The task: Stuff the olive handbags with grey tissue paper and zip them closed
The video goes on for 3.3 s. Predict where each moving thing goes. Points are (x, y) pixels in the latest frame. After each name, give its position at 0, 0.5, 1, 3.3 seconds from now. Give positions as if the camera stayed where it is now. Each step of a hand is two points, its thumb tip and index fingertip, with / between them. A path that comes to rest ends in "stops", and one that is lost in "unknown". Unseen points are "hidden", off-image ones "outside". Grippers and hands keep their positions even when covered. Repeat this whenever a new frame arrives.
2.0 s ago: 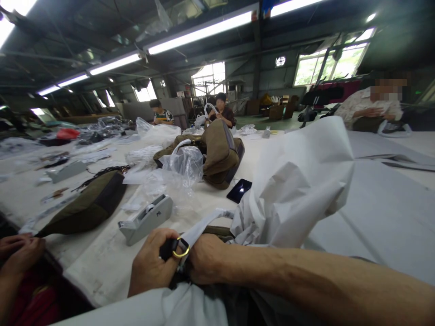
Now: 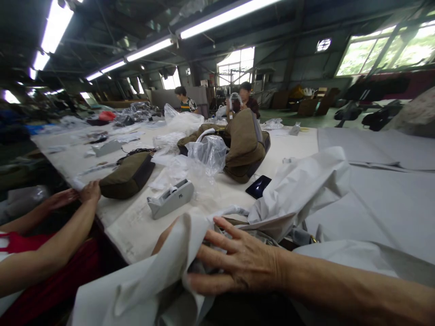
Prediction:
olive handbag with wrapped handle: hidden hidden (237, 278) (203, 283)
crumpled grey tissue paper: (228, 240) (222, 241) (268, 228) (250, 250)
right hand: (215, 276)/(191, 282) (213, 275)/(190, 258) (211, 282)/(199, 258) (197, 289)/(195, 276)

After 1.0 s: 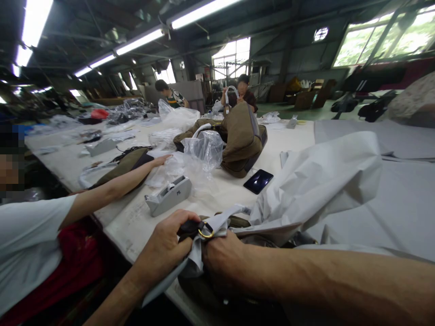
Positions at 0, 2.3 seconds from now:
olive handbag with wrapped handle: (235, 272) (201, 277)
crumpled grey tissue paper: (265, 222) (247, 244)
left hand: (189, 236)/(198, 224) (160, 236)/(179, 224)
right hand: (210, 275)/(197, 254) (196, 283)/(193, 271)

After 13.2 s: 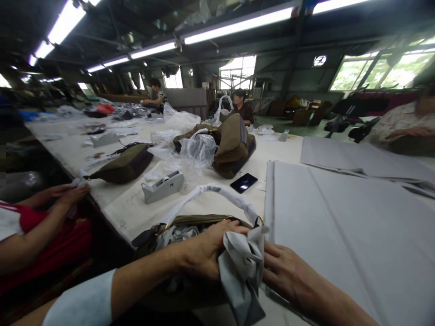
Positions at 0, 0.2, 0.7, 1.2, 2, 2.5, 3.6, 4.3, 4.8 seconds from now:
olive handbag with wrapped handle: (194, 267) (194, 262) (198, 269) (200, 272) (219, 269) (216, 279) (208, 261) (220, 271) (222, 282)
crumpled grey tissue paper: (238, 263) (229, 259) (223, 263) (224, 261) (225, 259) (230, 269) (220, 260) (228, 265) (225, 269)
left hand: (240, 269)/(248, 241) (243, 256)/(241, 249) (240, 274)/(251, 259) unknown
right hand: (253, 274)/(246, 272) (253, 282)/(247, 283) (259, 289)/(249, 284) (252, 301)/(243, 296) (242, 297)/(239, 296) (258, 300)/(262, 302) outside/(255, 297) (272, 315)/(274, 308) (262, 322)/(284, 317)

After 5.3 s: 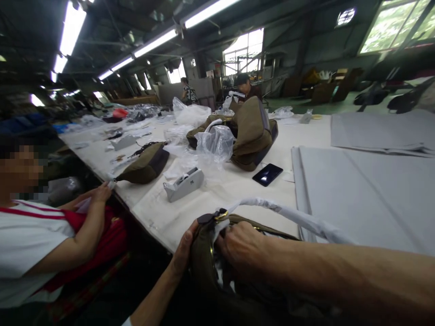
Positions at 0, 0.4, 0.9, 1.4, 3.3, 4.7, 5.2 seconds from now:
olive handbag with wrapped handle: (245, 272) (244, 269) (251, 277) (253, 270) (280, 289) (257, 278) (250, 261)
crumpled grey tissue paper: (228, 267) (257, 278) (239, 268) (238, 261) (278, 275) (273, 278) (263, 247)
left hand: (192, 229)/(209, 216) (201, 223)/(215, 214) (203, 232)/(217, 220) (207, 234)/(217, 220) (248, 323)/(251, 295) (279, 304)/(295, 287) (232, 276)/(235, 271)
right hand: (226, 271)/(216, 243) (221, 259)/(220, 240) (230, 257)/(228, 254) (233, 260)/(229, 243) outside/(314, 312) (315, 320)/(309, 308) (320, 285)/(324, 297)

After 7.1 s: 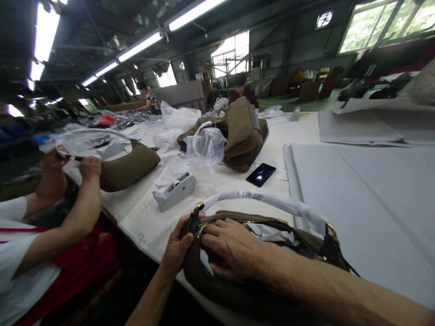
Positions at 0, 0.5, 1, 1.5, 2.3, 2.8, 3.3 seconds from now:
olive handbag with wrapped handle: (262, 267) (255, 271) (247, 268) (249, 268) (265, 263) stops
crumpled grey tissue paper: (255, 240) (247, 250) (261, 245) (273, 248) stops
right hand: (208, 267)/(207, 250) (207, 249)/(206, 242) (198, 249)/(198, 243) (202, 244)/(200, 240) (196, 238)/(193, 239) (196, 231)/(205, 233) (199, 228)/(204, 233)

